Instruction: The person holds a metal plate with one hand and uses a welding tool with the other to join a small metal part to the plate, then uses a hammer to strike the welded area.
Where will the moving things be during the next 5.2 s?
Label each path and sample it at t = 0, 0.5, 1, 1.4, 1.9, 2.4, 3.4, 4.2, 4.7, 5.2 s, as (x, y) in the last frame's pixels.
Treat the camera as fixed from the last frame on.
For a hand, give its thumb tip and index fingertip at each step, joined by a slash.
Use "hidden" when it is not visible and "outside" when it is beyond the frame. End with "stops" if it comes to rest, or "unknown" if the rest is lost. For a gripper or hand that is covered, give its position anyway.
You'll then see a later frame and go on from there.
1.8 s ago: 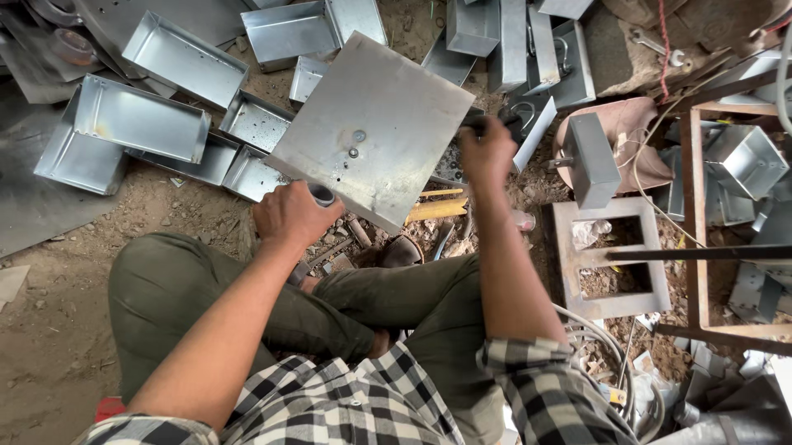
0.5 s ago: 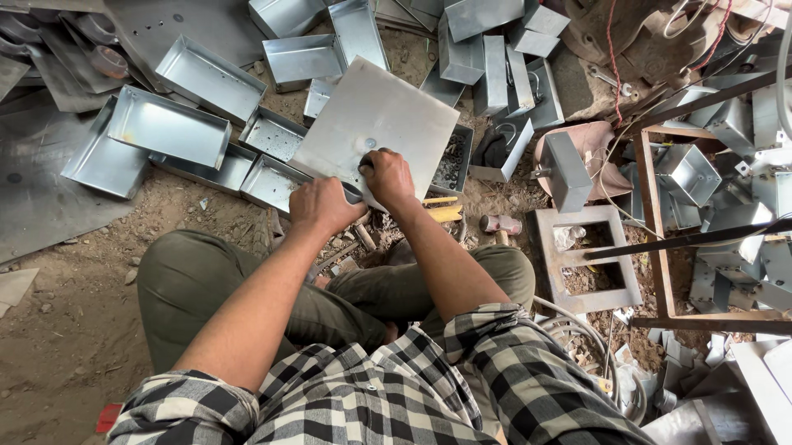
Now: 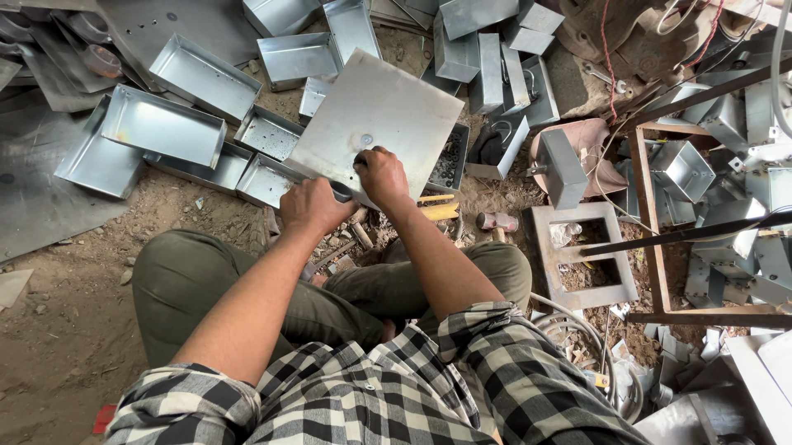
yellow and black welding electrode holder: hidden hidden (585, 366) (571, 371) (595, 387) (643, 247) (409, 214) (399, 221) stops
left hand: (362, 202)/(332, 203) (357, 196)/(330, 194) (343, 198)/(305, 191) (344, 196)/(311, 194) (354, 202)/(326, 197) (358, 204)/(333, 202) (353, 205)/(332, 208) (354, 201)/(337, 212) stops
right hand: (358, 166)/(359, 160) (544, 209)/(545, 196) (541, 328)/(539, 327) (583, 364)/(567, 373) (608, 383)/(595, 371) (603, 277)/(631, 270) (378, 233)/(413, 225) (375, 246)/(407, 228) stops

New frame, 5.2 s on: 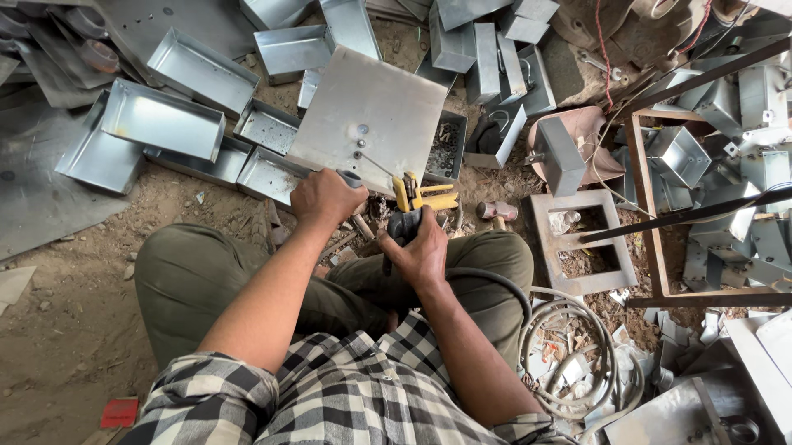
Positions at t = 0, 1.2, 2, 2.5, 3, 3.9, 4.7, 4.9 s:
left hand: (360, 192)/(342, 198) (354, 191)/(317, 188) (357, 196)/(324, 196) (359, 196)/(323, 195) (362, 194)/(335, 193) (361, 195)/(342, 197) stops
right hand: (383, 232)/(412, 223) (378, 229)/(409, 203) (383, 229)/(412, 205) (381, 228)/(412, 205) (384, 224)/(407, 207) (383, 229)/(412, 220) stops

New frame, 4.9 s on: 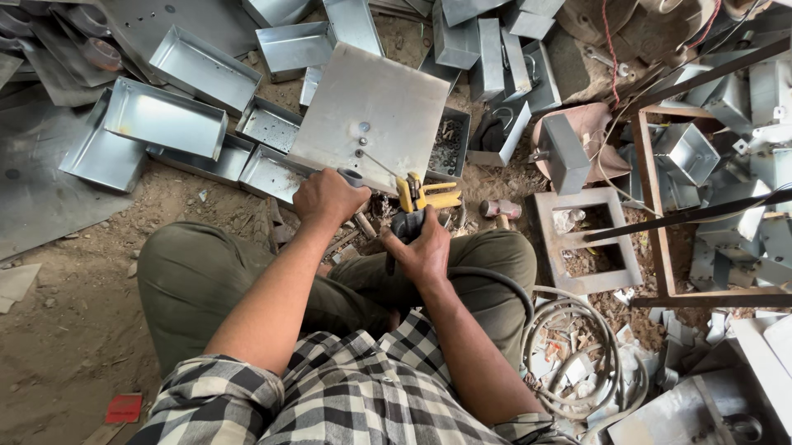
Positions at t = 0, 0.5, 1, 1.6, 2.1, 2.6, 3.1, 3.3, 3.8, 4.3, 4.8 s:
yellow and black welding electrode holder: (410, 210) (428, 207) (414, 206) stops

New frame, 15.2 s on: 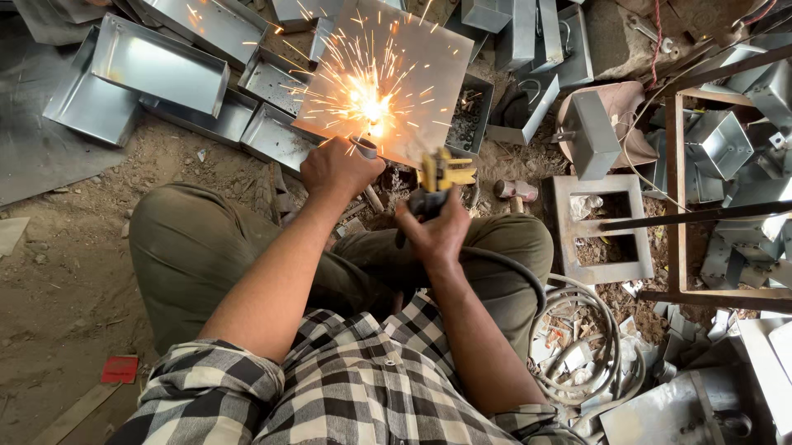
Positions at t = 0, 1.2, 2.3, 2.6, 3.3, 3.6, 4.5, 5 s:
square metal plate with pipe stub: (385, 80) (364, 74) (417, 90) (402, 95) (395, 101) (396, 102) (391, 92) (392, 96)
yellow and black welding electrode holder: (432, 187) (595, 356) (612, 385) (612, 385) (612, 385) (612, 385) (612, 385) hidden
hammer with wooden handle: (516, 194) (516, 194) (549, 210) (574, 214) (462, 113) (458, 117) (529, 151) outside
small metal nut: hidden (334, 103) (394, 121) (382, 125) (375, 129) (374, 130) (373, 106) (368, 121)
left hand: (374, 162)/(352, 160) (339, 147)/(307, 146) (386, 158)/(353, 158) (375, 167)/(347, 163) (369, 171)/(347, 168) (362, 177)/(344, 172) (371, 133)/(340, 125) (356, 166)/(332, 166)
right hand: (402, 203)/(428, 197) (605, 339)/(590, 340) (528, 247)/(530, 248) (554, 244)/(549, 257) (465, 176)/(458, 198) (433, 157)/(438, 163) (510, 201)/(491, 223) (637, 280)/(566, 222)

